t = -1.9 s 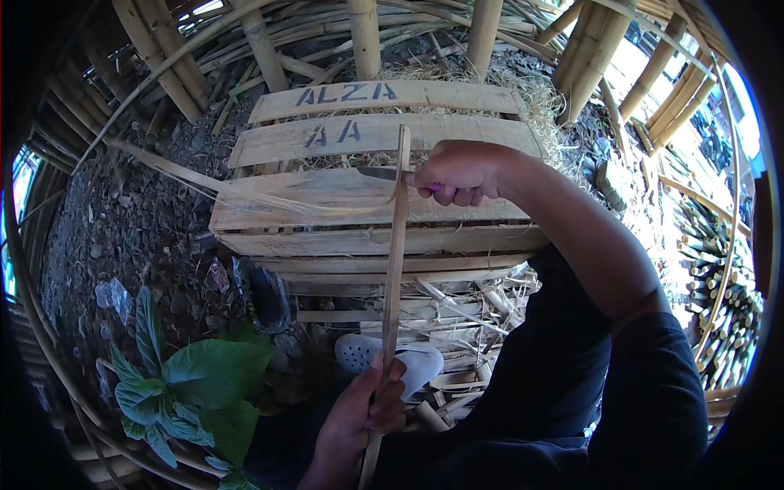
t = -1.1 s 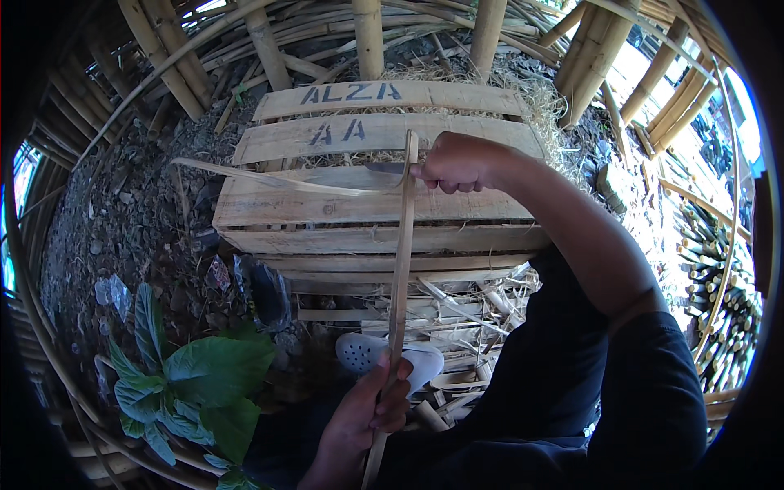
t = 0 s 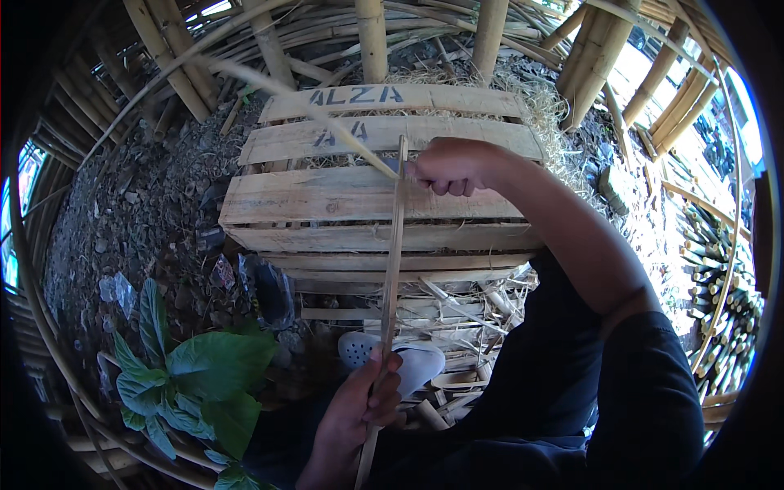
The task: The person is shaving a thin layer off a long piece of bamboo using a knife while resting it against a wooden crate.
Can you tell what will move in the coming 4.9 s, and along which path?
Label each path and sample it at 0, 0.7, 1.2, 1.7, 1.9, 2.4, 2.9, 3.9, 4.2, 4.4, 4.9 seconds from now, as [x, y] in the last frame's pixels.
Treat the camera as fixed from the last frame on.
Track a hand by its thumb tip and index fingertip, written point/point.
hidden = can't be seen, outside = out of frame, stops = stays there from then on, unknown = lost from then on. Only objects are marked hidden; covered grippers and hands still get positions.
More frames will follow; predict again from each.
long bamboo strip: [390, 294] [388, 295] [417, 295] [369, 292] [374, 285] [365, 284] [380, 267] [435, 249] [414, 265] [418, 256] [410, 253]
knife with pink handle: [405, 168] [403, 167] [431, 110] [403, 135] [372, 213] [359, 246] [371, 206] [484, 60] [395, 258] [398, 303] [405, 314]
left hand: [369, 350]/[394, 371] [367, 350]/[390, 373] [392, 362]/[411, 386] [356, 348]/[375, 371] [357, 349]/[378, 372] [352, 346]/[377, 369] [360, 353]/[400, 377] [413, 365]/[425, 378] [397, 361]/[417, 368] [400, 361]/[418, 364] [399, 364]/[409, 361]
right hand: [418, 178]/[430, 187] [411, 174]/[429, 186] [440, 121]/[455, 121] [424, 142]/[432, 144] [385, 224]/[417, 220] [371, 270]/[398, 262] [379, 247]/[400, 248] [473, 92]/[489, 106] [420, 255]/[435, 245] [423, 301]/[433, 287] [417, 311]/[409, 303]

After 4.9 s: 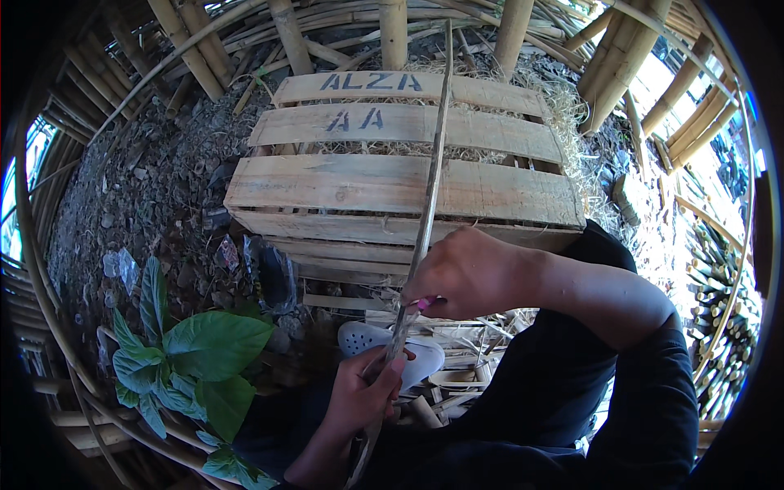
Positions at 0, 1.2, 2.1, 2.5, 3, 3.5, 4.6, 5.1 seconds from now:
long bamboo strip: [421, 245] [410, 262] [433, 219] [400, 215] [373, 220] [361, 232] [365, 248] [346, 250]
knife with pink handle: [412, 309] [406, 243] [417, 125] [402, 130] [364, 248] [352, 299] [354, 284] [345, 303]
left hand: [401, 358]/[411, 357] [395, 296]/[415, 306] [425, 329]/[459, 352] [372, 290]/[395, 310] [334, 326]/[349, 350] [326, 319]/[343, 336] [342, 338]/[375, 361] [333, 333]/[365, 354]
right hand: [423, 306]/[416, 297] [419, 263]/[450, 270] [417, 148]/[418, 163] [409, 160]/[422, 176] [387, 251]/[429, 263] [380, 270]/[408, 281] [389, 263]/[413, 272] [373, 278]/[398, 289]

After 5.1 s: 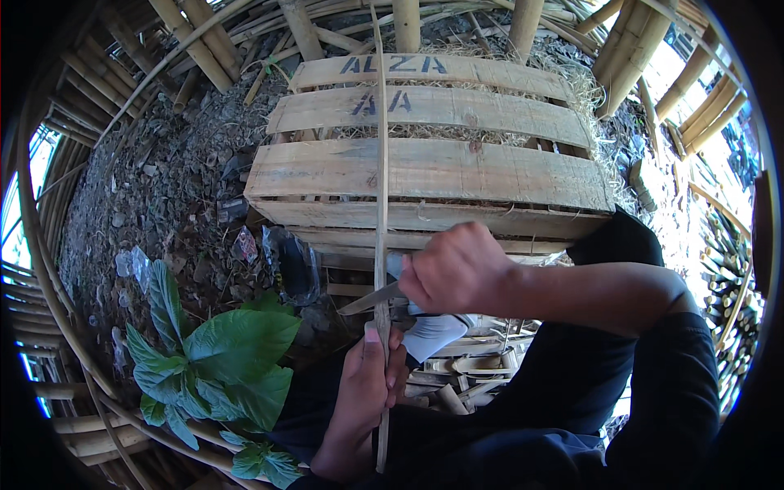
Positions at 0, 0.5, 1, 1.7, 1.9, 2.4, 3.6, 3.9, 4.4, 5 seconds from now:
knife with pink handle: [382, 295] [371, 302] [376, 313] [383, 317] [373, 334] hidden [369, 284] [368, 294] [371, 317] [376, 296]
right hand: [411, 268]/[438, 279] [403, 275]/[430, 288] [403, 272]/[432, 285] [406, 286]/[438, 290] [399, 294]/[436, 303] [410, 230]/[438, 237] [396, 270]/[421, 277] [400, 264]/[423, 271] [395, 266]/[425, 278] [407, 271]/[430, 282]

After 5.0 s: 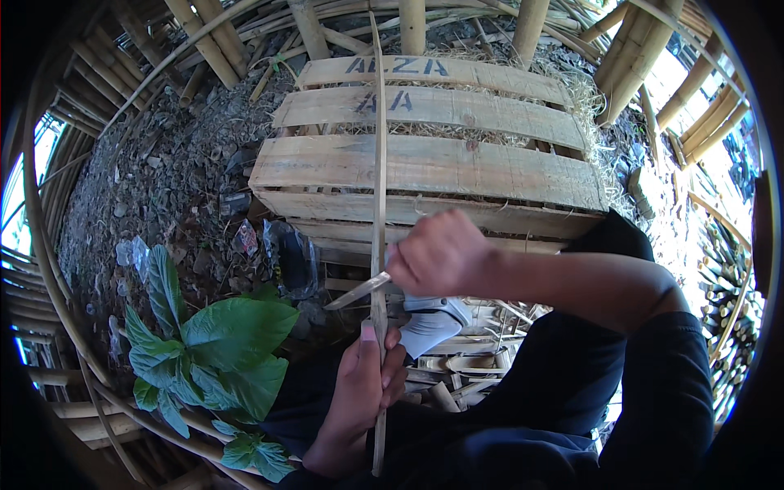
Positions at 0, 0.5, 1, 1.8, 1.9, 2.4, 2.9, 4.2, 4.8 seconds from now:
long bamboo strip: [379, 241] [378, 240] [379, 243] [415, 242] [410, 243] [386, 249] [386, 248] [384, 247] [377, 248]
knife with pink handle: [371, 285] [365, 303] [383, 202] [419, 250] [416, 257] [373, 315] [366, 319] [368, 294] [362, 282]
left hand: [362, 323]/[394, 344] [363, 325]/[392, 349] [367, 326]/[393, 351] [396, 322]/[424, 344] [391, 317]/[422, 336] [354, 318]/[390, 329] [363, 322]/[393, 331] [355, 323]/[392, 332] [351, 322]/[387, 331]
right hand: [402, 262]/[424, 273] [394, 263]/[422, 273] [406, 222]/[428, 224] [399, 266]/[436, 255] [394, 268]/[431, 253] [401, 319]/[425, 312] [390, 320]/[422, 305] [393, 277]/[425, 273] [385, 295]/[412, 277]

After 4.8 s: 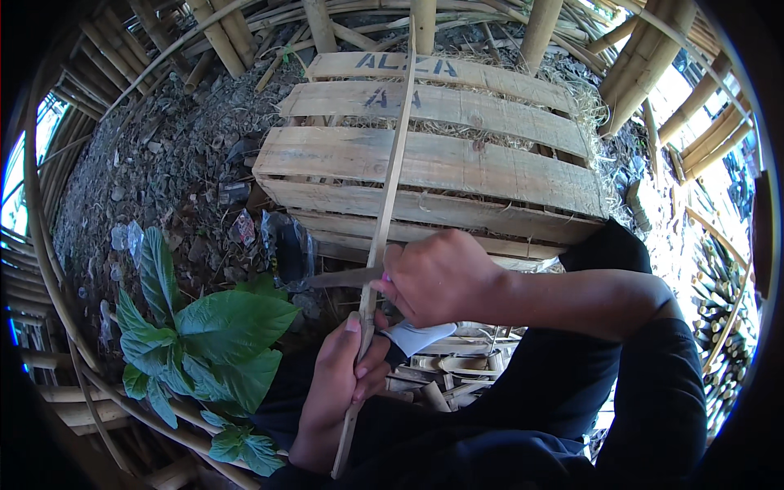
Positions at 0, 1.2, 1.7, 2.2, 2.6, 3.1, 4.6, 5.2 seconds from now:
long bamboo strip: [379, 243] [395, 242] [406, 238] [408, 249] [414, 245] [389, 250] [387, 250] [398, 238]
knife with pink handle: [361, 277] [405, 221] [411, 175] [399, 212] [406, 173] [387, 223] [371, 281] [392, 294]
left hand: [350, 316]/[385, 327] [358, 327]/[392, 339] [369, 326]/[402, 339] [384, 323]/[415, 337] [371, 286]/[414, 304] [370, 275]/[411, 298] [357, 278]/[387, 279] [379, 300]/[409, 298]
right hand: [385, 290]/[412, 274] [412, 226]/[445, 233] [434, 185]/[464, 200] [405, 233]/[431, 250] [405, 199]/[419, 225] [386, 237]/[399, 262] [378, 299]/[398, 304] [407, 305]/[431, 292]

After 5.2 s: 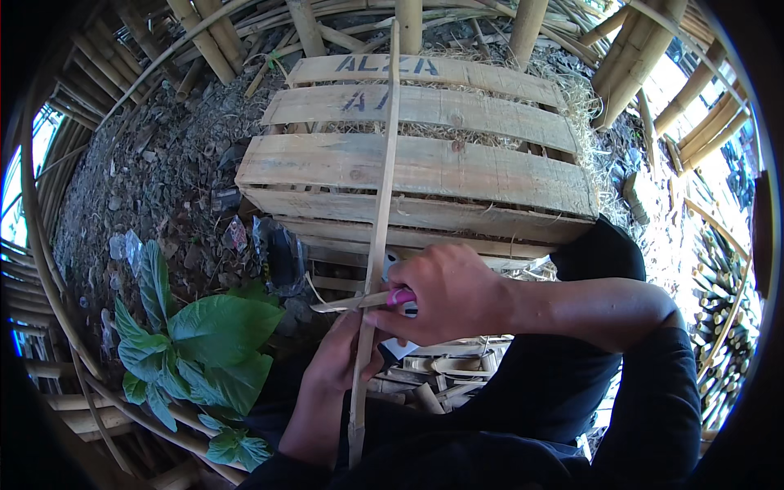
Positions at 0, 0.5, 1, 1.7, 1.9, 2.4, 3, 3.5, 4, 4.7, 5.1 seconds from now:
long bamboo strip: [379, 243] [392, 237] [390, 235] [392, 234] [394, 238] [405, 238] [411, 236] [405, 236] [401, 230] [404, 232] [412, 238]
knife with pink handle: [370, 300] [375, 294] [376, 279] [368, 301] [383, 233] [376, 321] [415, 203] [408, 201] [389, 249] [411, 190] [434, 133]
left hand: [361, 306]/[392, 303] [363, 308]/[386, 323] [358, 314]/[383, 325] [363, 319]/[378, 350] [360, 326]/[376, 360] [376, 321]/[395, 347] [368, 322]/[381, 348] [361, 326]/[376, 355] [359, 327]/[375, 356] [359, 330]/[377, 360] [364, 329]/[382, 361]
right hand: [385, 311]/[410, 297] [406, 294]/[435, 292] [406, 283]/[428, 276] [398, 299]/[429, 288] [406, 265]/[436, 258] [412, 326]/[431, 312] [436, 231]/[465, 229] [435, 224]/[453, 223] [442, 237]/[447, 239] [450, 186]/[456, 186] [461, 149]/[464, 151]

